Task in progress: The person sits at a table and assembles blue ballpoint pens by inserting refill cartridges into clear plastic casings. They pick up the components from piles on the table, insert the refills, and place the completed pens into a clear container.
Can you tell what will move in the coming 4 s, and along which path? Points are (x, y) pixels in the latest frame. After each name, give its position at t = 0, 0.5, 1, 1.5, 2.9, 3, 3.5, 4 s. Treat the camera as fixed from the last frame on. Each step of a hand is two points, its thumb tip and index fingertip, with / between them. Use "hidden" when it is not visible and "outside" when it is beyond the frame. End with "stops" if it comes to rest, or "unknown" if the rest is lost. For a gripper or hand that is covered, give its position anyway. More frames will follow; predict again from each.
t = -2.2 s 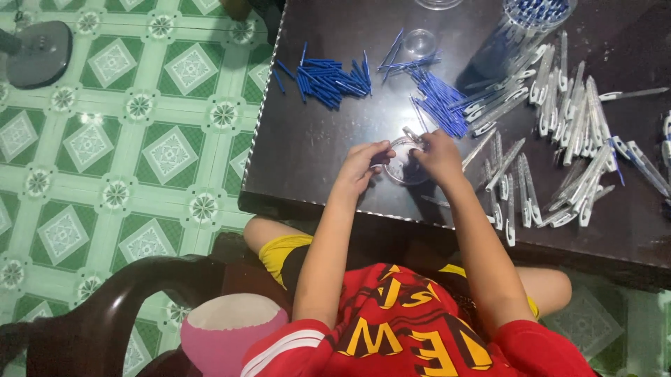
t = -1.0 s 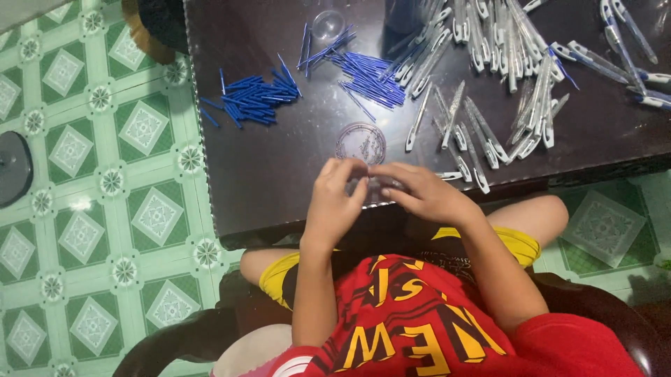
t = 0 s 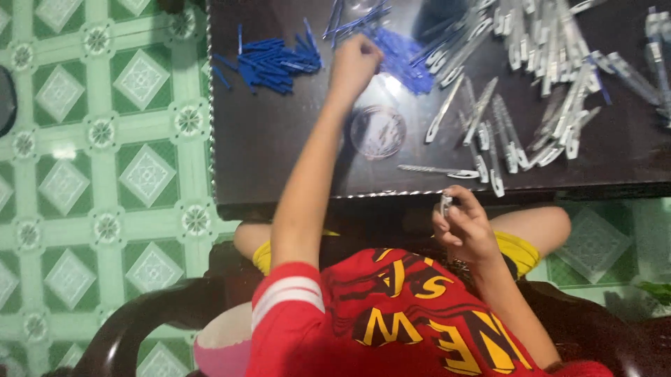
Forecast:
clear pen casing with white clip: (446, 207) (518, 228) (485, 215) (449, 217) (407, 213) (408, 212) (411, 204) (399, 207)
thin blue ink refill: (381, 85) (383, 86) (391, 127) (411, 219) hidden hidden hidden hidden
left hand: (382, 64)/(379, 57) (373, 65)/(368, 70) (357, 58)/(350, 57) (386, 224)/(396, 220) (319, 115)/(317, 114) (273, 96)/(268, 94) (270, 89)/(265, 100) (271, 108)/(272, 112)
right hand: (451, 210)/(447, 194) (541, 209)/(539, 202) (487, 206)/(492, 189) (447, 232)/(441, 208) (404, 212)/(395, 202) (407, 209)/(399, 199) (407, 200)/(398, 186) (399, 206)/(381, 184)

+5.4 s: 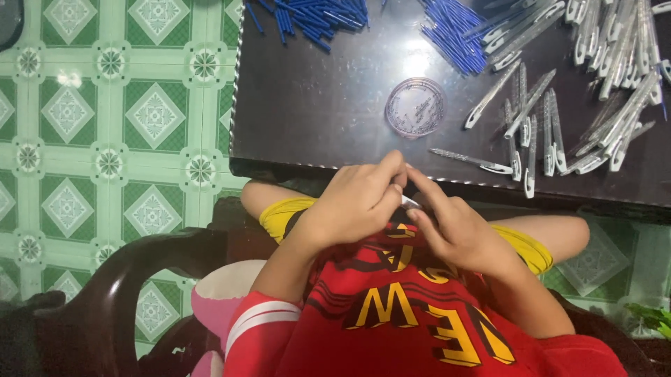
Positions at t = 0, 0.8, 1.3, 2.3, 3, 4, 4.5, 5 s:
clear pen casing with white clip: (419, 213) (426, 225) (428, 247) (443, 264) (464, 260) (446, 251) (449, 243) (450, 260)
dark blue pen insert tube: hidden (398, 177) (409, 199) (432, 206) (458, 216) (407, 215) (402, 215) (404, 233)
left hand: (397, 187)/(396, 186) (395, 164)/(409, 153) (402, 195)/(396, 183) (422, 202)/(428, 201) (451, 211)/(451, 203) (402, 219)/(402, 202) (399, 214)/(394, 200) (402, 236)/(396, 221)
right hand: (418, 214)/(404, 167) (425, 208)/(397, 203) (437, 245)/(412, 225) (450, 252)/(432, 221) (481, 261)/(446, 235) (482, 286)/(466, 246) (500, 282)/(489, 243) (504, 296)/(495, 256)

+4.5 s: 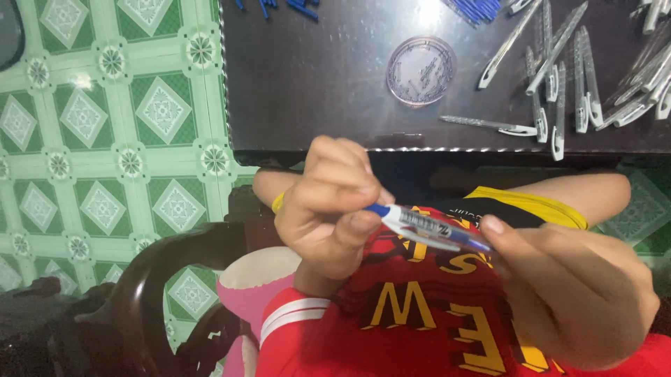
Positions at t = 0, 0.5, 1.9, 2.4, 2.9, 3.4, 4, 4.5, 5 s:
clear pen casing with white clip: (440, 231) (443, 250) (432, 298) (429, 305) (469, 214) outside outside hidden hidden
dark blue pen insert tube: (377, 210) (382, 230) hidden hidden hidden hidden hidden hidden hidden
left hand: (374, 211)/(368, 194) (377, 235)/(375, 215) (363, 274)/(357, 274) (360, 302)/(359, 307) (439, 192)/(448, 181) (367, 68)/(364, 64) (363, 70)/(360, 67) stops
right hand: (506, 264)/(493, 223) (510, 281)/(499, 238) outside/(465, 278) (501, 361)/(450, 271) (459, 232)/(442, 180) outside outside outside outside

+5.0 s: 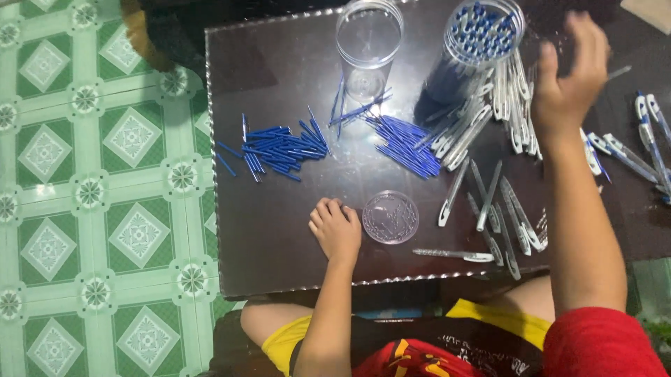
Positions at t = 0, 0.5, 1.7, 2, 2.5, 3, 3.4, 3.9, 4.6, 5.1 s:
clear pen casing with white clip: hidden hidden (543, 271) (517, 275) (479, 275) (439, 270) (429, 272) (427, 274) (413, 264) (445, 271)
left hand: (344, 209)/(339, 206) (345, 208)/(338, 203) (378, 222)/(375, 216) (385, 236)/(386, 230) (379, 230)/(378, 225) (386, 221)/(389, 219) (405, 251)/(410, 245) (409, 263)/(409, 252) (391, 237)/(389, 231) (389, 228)/(383, 220)
right hand: (545, 49)/(557, 23) (507, 144)/(511, 131) (580, 241)/(577, 228) (526, 259)/(532, 228) (477, 267)/(473, 240) (427, 265)/(419, 238) (419, 272)/(411, 249) (415, 276)/(410, 254) (407, 262)/(403, 246) (440, 261)/(440, 243)

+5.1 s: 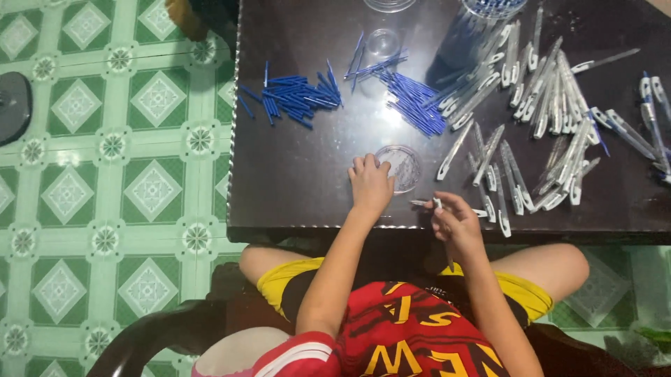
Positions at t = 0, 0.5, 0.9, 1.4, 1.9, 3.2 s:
clear pen casing with white clip: (440, 218) (455, 236) (431, 224) (430, 221) (430, 226) (457, 223)
left hand: (392, 180)/(388, 172) (388, 175)/(390, 171) (393, 159)/(395, 155) (408, 179)/(409, 177) (421, 191)/(425, 187) (362, 123)/(362, 123)
right hand: (437, 208)/(438, 192) (448, 213)/(450, 196) (420, 206)/(422, 185) (416, 205)/(418, 190) (421, 204)/(423, 191) (458, 194)/(462, 179)

